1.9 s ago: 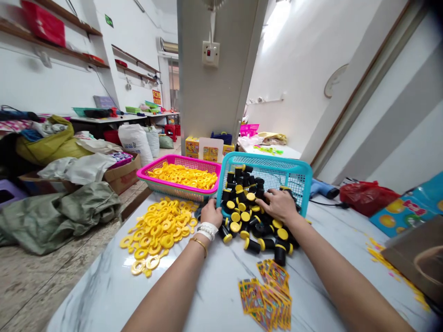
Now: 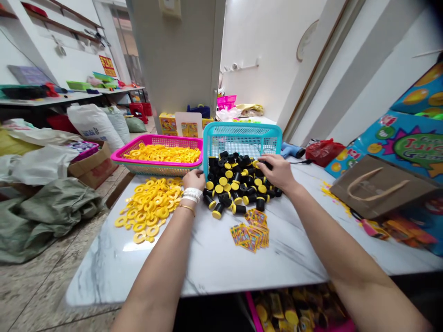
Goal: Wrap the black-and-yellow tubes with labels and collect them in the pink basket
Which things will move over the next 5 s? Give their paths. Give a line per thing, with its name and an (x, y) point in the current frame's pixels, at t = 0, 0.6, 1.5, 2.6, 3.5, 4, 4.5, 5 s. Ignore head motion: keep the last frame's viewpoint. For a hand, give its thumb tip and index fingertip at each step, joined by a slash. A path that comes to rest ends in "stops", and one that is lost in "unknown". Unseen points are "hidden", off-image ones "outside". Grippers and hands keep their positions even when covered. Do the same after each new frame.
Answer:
teal plastic basket: (242, 152) (241, 166) stops
yellow printed label sleeve: hidden hidden outside outside outside (170, 320) (164, 284) (189, 286)
black tube with yellow cap: hidden hidden hidden hidden hidden hidden (215, 249) (213, 276)
left hand: (202, 175)/(202, 173) (233, 256)/(234, 262) outside outside outside outside (164, 288)/(171, 276) (183, 283)/(190, 281)
right hand: (257, 164)/(256, 160) (270, 241)/(264, 234) outside/(191, 304) outside outside unknown

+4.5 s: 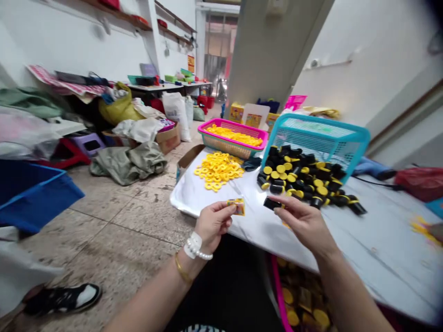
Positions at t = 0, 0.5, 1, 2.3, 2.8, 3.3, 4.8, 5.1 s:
yellow printed label sleeve: (236, 207) (251, 217) (255, 220) (247, 260) (239, 271) (225, 274) (220, 267) (232, 271)
black tube with yellow cap: (273, 204) (269, 220) (268, 223) (251, 261) (243, 272) (229, 279) (221, 273) (234, 276)
left hand: (239, 205)/(237, 207) (249, 211)/(249, 216) (253, 213)/(254, 218) (255, 270)/(258, 258) (247, 281)/(249, 270) (234, 278)/(232, 285) (222, 267)/(223, 284) (237, 274)/(234, 286)
right hand: (275, 206)/(270, 194) (272, 226)/(271, 212) (271, 228)/(269, 214) (257, 272)/(255, 251) (247, 278)/(245, 268) (238, 287)/(233, 281) (229, 286)/(224, 278) (241, 289)/(237, 280)

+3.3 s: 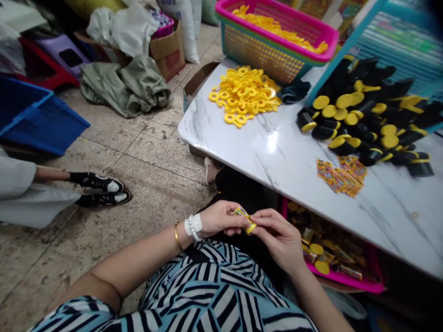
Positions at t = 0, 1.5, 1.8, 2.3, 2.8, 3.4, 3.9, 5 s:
yellow printed label sleeve: (242, 215) (236, 208) (248, 213) (255, 212) (248, 207) (249, 206) (245, 211) hidden
black tube with yellow cap: (246, 220) (237, 213) (249, 217) (256, 218) (249, 209) (250, 208) (245, 211) hidden
left hand: (254, 222)/(247, 224) (240, 209)/(236, 221) (255, 217)/(247, 223) (263, 215)/(250, 229) (245, 202)/(246, 227) (252, 211)/(247, 226) (245, 219)/(242, 221) unknown
right hand: (254, 228)/(250, 223) (243, 223)/(240, 219) (254, 227)/(253, 222) (256, 228)/(257, 210) (250, 217)/(250, 203) (253, 217)/(251, 205) (256, 218)/(251, 204) unknown

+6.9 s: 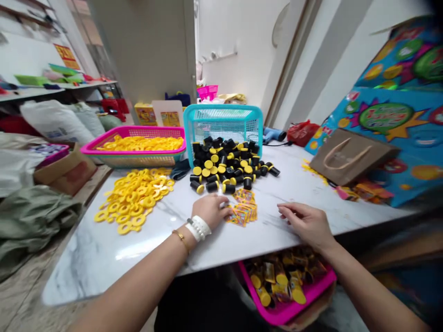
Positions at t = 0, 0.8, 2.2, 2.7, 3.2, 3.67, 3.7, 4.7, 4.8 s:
yellow printed label sleeve: (233, 214) (222, 198) (211, 188) (204, 189) (201, 189) (205, 188) (206, 189) (208, 187) (200, 194)
black tube with yellow cap: hidden hidden hidden (227, 188) (219, 184) (217, 181) (217, 181) (214, 184) (207, 193)
left hand: (231, 210)/(228, 204) (222, 200)/(219, 191) (211, 191)/(209, 193) (203, 186)/(204, 188) (201, 187)/(203, 186) (202, 187)/(204, 186) (202, 188)/(204, 186) (204, 186)/(204, 182) (206, 189)/(208, 188)
right hand: (284, 208)/(279, 207) (223, 197)/(223, 193) (213, 189)/(213, 196) (225, 191)/(223, 183) (218, 183)/(219, 177) (217, 182)/(219, 177) (218, 180)/(220, 177) (212, 193)/(216, 182) (210, 196)/(210, 186)

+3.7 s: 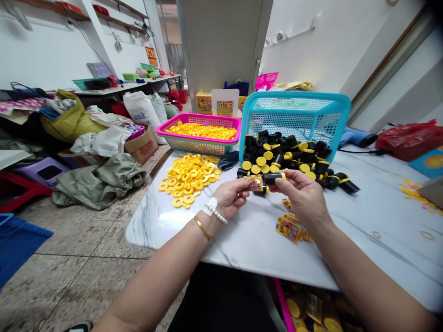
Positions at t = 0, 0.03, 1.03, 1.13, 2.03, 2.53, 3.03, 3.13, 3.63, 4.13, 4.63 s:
yellow printed label sleeve: (255, 183) (256, 184) (261, 182) (251, 187) (255, 187) (255, 193) (262, 190) (261, 193) (264, 188) (265, 191) hidden
black tube with yellow cap: (273, 178) (275, 178) (272, 182) (261, 189) (260, 187) (258, 194) (265, 195) (264, 196) (266, 190) (267, 193) outside
left hand: (254, 181)/(256, 180) (254, 181)/(256, 180) (261, 181)/(258, 176) (263, 185)/(261, 183) (268, 191)/(266, 182) (259, 178)/(254, 190) (269, 190)/(263, 200) (269, 189)/(265, 200) (269, 190)/(259, 185) (265, 187)/(264, 189) (266, 191)/(264, 200)
right hand: (275, 179)/(277, 175) (277, 178)/(277, 174) (268, 190)/(274, 179) (264, 194)/(266, 182) (266, 196)/(265, 185) (262, 198)/(259, 186) (269, 197)/(269, 192) (268, 197)/(268, 190) (262, 196)/(260, 182) (263, 198)/(259, 183) (344, 331)/(325, 306)

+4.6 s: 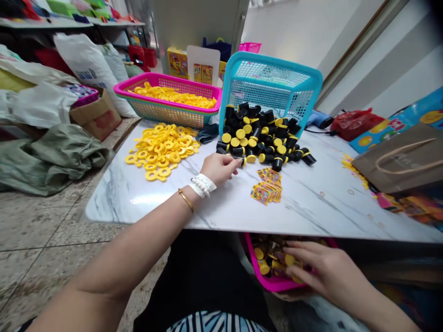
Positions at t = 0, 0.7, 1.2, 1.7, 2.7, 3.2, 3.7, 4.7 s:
yellow printed label sleeve: hidden (247, 171) (245, 176) (248, 157) (236, 152) (229, 148) (227, 154) (230, 151)
black tube with yellow cap: hidden hidden hidden hidden hidden hidden (237, 162) (240, 152)
left hand: (243, 161)/(239, 170) (250, 167)/(244, 174) (245, 175)/(239, 186) (242, 153)/(242, 163) (234, 142)/(225, 151) (233, 146)/(229, 148) (230, 146)/(223, 150) (230, 144)/(226, 150)
right hand: (292, 259)/(281, 246) (251, 176)/(248, 173) (247, 174)/(250, 185) (256, 152)/(255, 166) (242, 150)/(239, 162) (233, 148)/(231, 161) (234, 165)/(236, 159) (237, 156)/(237, 146)

